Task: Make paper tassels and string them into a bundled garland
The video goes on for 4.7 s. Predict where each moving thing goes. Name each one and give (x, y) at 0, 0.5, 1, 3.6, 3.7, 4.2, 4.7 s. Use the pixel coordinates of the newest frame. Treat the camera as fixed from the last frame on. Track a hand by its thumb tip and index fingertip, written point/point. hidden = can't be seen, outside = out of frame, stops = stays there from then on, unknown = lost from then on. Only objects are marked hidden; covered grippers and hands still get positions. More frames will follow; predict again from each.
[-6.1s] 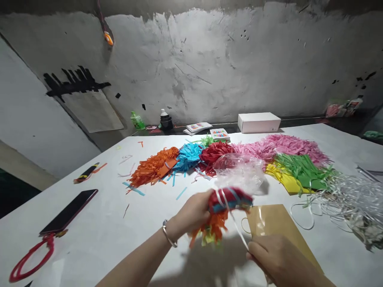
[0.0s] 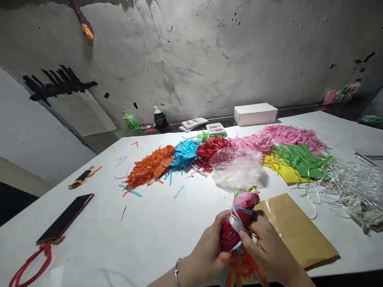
multicolored paper tassel bundle tied with white ribbon: (238, 231) (242, 236) (234, 243) hidden hidden hidden (201, 220)
flat white tassel bunting package: hidden hidden hidden outside outside outside (271, 200)
left hand: (236, 253)/(236, 214) (235, 237)/(238, 213) (228, 216)/(233, 213) outside outside outside (261, 255)/(265, 247)
right hand: (241, 230)/(238, 237) (238, 228)/(236, 220) (239, 227)/(235, 230) outside outside outside (304, 244)/(295, 217)

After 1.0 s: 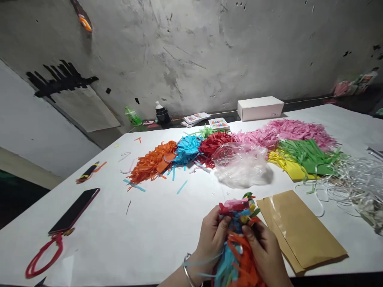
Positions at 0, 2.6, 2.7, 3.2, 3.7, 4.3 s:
multicolored paper tassel bundle tied with white ribbon: (237, 239) hidden hidden hidden (204, 215) (204, 215)
flat white tassel bunting package: hidden outside outside outside (277, 198) (230, 215)
left hand: (231, 214)/(237, 209) outside outside outside (267, 255)/(270, 246) (230, 264)/(237, 248)
right hand: (242, 225)/(238, 227) outside outside outside (312, 245)/(302, 215) (246, 266)/(235, 257)

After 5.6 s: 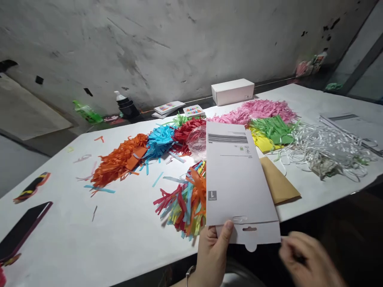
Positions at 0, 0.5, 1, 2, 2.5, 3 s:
flat white tassel bunting package: (238, 183) (290, 222) (273, 238) (240, 216) (291, 224) (262, 234)
left hand: (230, 221)/(237, 223) (269, 269)/(286, 264) (252, 226)/(255, 204) (217, 196)/(226, 192) (288, 264)/(282, 207) (229, 236)/(226, 250)

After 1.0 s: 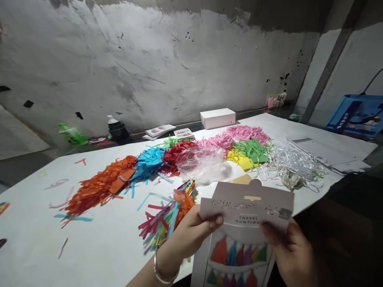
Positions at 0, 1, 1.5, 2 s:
flat white tassel bunting package: (242, 239) (220, 227) (257, 227) (236, 240)
left hand: (222, 225)/(229, 212) (200, 210)/(209, 208) (246, 251)/(251, 214) (210, 245)/(207, 261)

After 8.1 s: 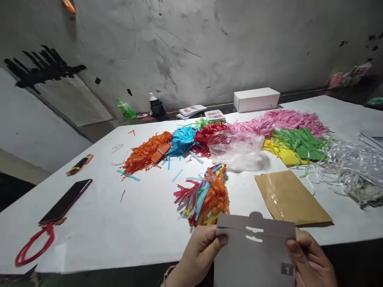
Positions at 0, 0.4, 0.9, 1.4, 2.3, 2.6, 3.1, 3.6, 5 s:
flat white tassel bunting package: (254, 257) (255, 256) (258, 268) (257, 267) (252, 272) (251, 276) (253, 273) (256, 272) (254, 269)
left hand: (230, 237)/(236, 253) (227, 234)/(235, 245) (232, 242)/(244, 251) (236, 243)/(243, 242) (238, 240)/(242, 216) (241, 241)/(245, 221) (241, 235)/(235, 213) (236, 222)/(237, 223) (230, 216)/(237, 224)

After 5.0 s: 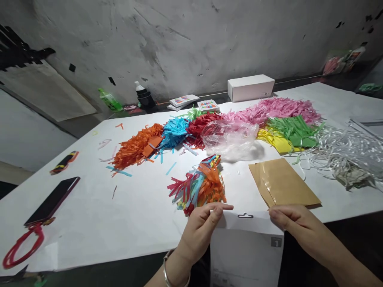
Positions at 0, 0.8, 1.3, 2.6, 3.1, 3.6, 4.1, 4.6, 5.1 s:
flat white tassel bunting package: (247, 254) (249, 258) (251, 258) (248, 259) (248, 257) (247, 255) (248, 250) (222, 211) (222, 211)
brown paper envelope: (283, 184) (283, 184) (283, 184) (283, 184) (283, 184) (283, 184) (283, 184) (269, 202) (282, 202)
left hand: (223, 206)/(231, 213) (219, 210)/(223, 227) (221, 218)/(228, 224) (243, 228)/(237, 229) (220, 205)/(227, 224) (221, 210)/(228, 213) (229, 215)/(232, 213) (248, 171)/(245, 169) (254, 174)/(254, 175)
right hand: (268, 211)/(283, 233) (286, 237)/(267, 225) (288, 231)/(266, 221) (253, 226)/(259, 220) (281, 213)/(271, 232) (277, 217)/(268, 231) (274, 220)/(263, 221) (283, 210)/(280, 213) (284, 192)/(284, 181)

